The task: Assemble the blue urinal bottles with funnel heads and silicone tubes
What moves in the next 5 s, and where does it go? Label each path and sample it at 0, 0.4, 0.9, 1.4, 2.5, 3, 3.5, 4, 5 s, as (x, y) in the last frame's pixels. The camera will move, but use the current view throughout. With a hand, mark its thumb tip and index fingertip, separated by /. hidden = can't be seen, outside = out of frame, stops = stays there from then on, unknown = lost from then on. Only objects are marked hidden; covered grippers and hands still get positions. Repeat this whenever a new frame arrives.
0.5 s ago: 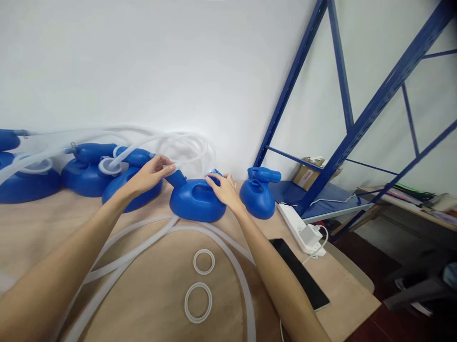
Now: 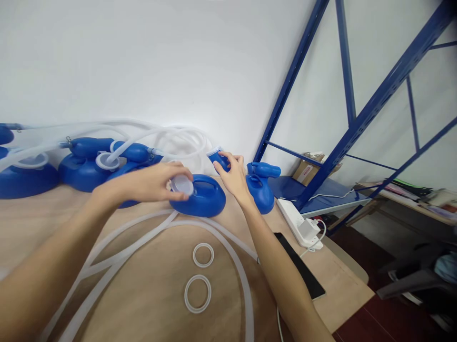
blue funnel head with white rim: (220, 161) (217, 160) (219, 159) (219, 160) (216, 166) (207, 169) stops
translucent white cap with strap: (181, 186) (191, 232) (163, 252) stops
long white silicone tube with cap: (129, 251) (129, 251) (127, 256) (124, 254) hidden (102, 250) (138, 250) (170, 248) (163, 245)
left hand: (189, 197)/(191, 184) (185, 247)/(200, 236) outside outside unknown
right hand: (216, 162)/(217, 153) (212, 162)/(212, 151) (213, 161)/(214, 150) (213, 160)/(214, 151) (208, 169)/(211, 160) (197, 180)/(203, 180) stops

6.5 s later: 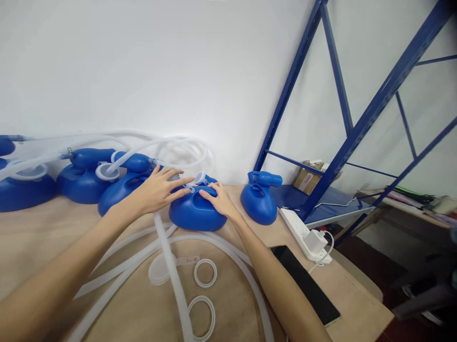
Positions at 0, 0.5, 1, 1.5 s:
long white silicone tube with cap: (170, 261) (165, 261) (171, 263) (180, 265)
left hand: (185, 189)/(192, 179) (182, 182)/(188, 168) (186, 187)/(188, 186) (185, 186)/(182, 188)

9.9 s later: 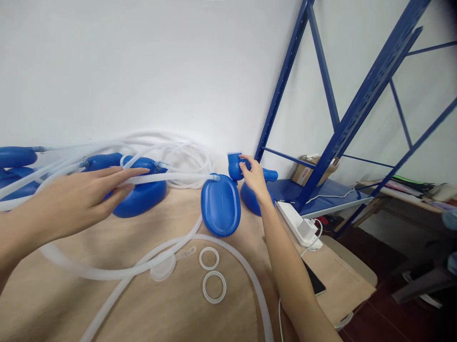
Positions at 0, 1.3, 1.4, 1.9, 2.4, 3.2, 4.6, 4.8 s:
blue funnel head with white rim: (236, 166) (246, 151) (246, 151) (245, 150) (243, 152) hidden (208, 158) (196, 166)
right hand: (241, 163)/(237, 156) (255, 147)/(255, 158) stops

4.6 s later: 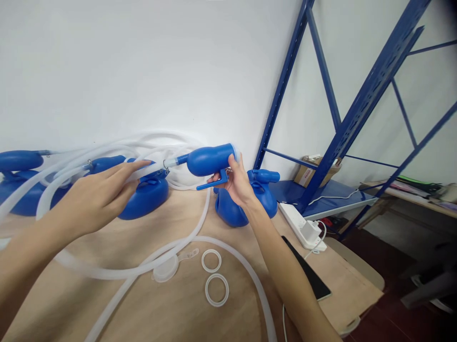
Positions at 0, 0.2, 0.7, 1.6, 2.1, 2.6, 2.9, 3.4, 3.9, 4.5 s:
blue funnel head with white rim: (210, 160) (198, 168) (201, 182) (203, 182) (209, 187) (206, 191) (212, 200) (211, 184) (206, 192) (217, 168)
left hand: (139, 179)/(149, 163) (146, 184)/(153, 167) (142, 189)/(139, 197) (156, 193)/(168, 177) (153, 198)/(160, 183) (153, 199)/(148, 196) (162, 196)/(156, 207) (144, 185)/(146, 183) (151, 205)/(154, 223) (153, 183)/(156, 189)
right hand: (227, 152)/(222, 154) (217, 161)/(218, 153) (202, 197)/(218, 165) (200, 201)/(220, 169) (210, 208)/(232, 176) (207, 217)/(233, 187) (209, 228)/(239, 207) (213, 204)/(234, 173) (208, 216)/(228, 179) (215, 188)/(243, 164)

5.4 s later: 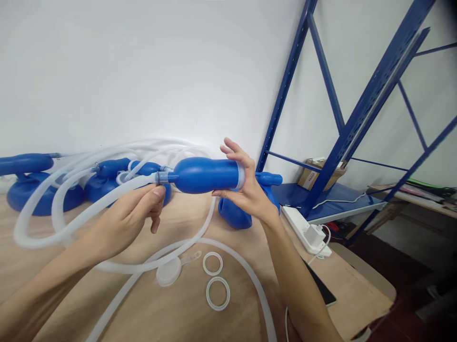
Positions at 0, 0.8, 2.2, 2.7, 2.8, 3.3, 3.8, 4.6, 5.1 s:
blue urinal bottle: (234, 212) (234, 212) (234, 212) (234, 212) (234, 212) (234, 206) (248, 196) (233, 176) (197, 195)
blue funnel head with white rim: (206, 175) (202, 175) (204, 173) (200, 181) (192, 185) (175, 175) (174, 168) (180, 168) (177, 157)
long white silicone tube with cap: (120, 268) (121, 268) (121, 269) (121, 268) (118, 269) (114, 267) (108, 278) (120, 262) (116, 265)
left hand: (164, 184)/(151, 213) (168, 184)/(151, 213) (164, 185)/(144, 212) (165, 189)/(150, 177) (173, 198)/(164, 181) (158, 182)/(151, 180) (155, 178)/(146, 172) (151, 181)/(154, 163) (153, 170)/(148, 191)
right hand: (208, 202)/(223, 162) (205, 199)/(217, 167) (211, 191)/(219, 163) (207, 197)/(208, 169) (203, 201)/(202, 168) (225, 193)/(235, 181) (250, 178)/(245, 174) (245, 155)/(239, 147) (208, 167)/(206, 155)

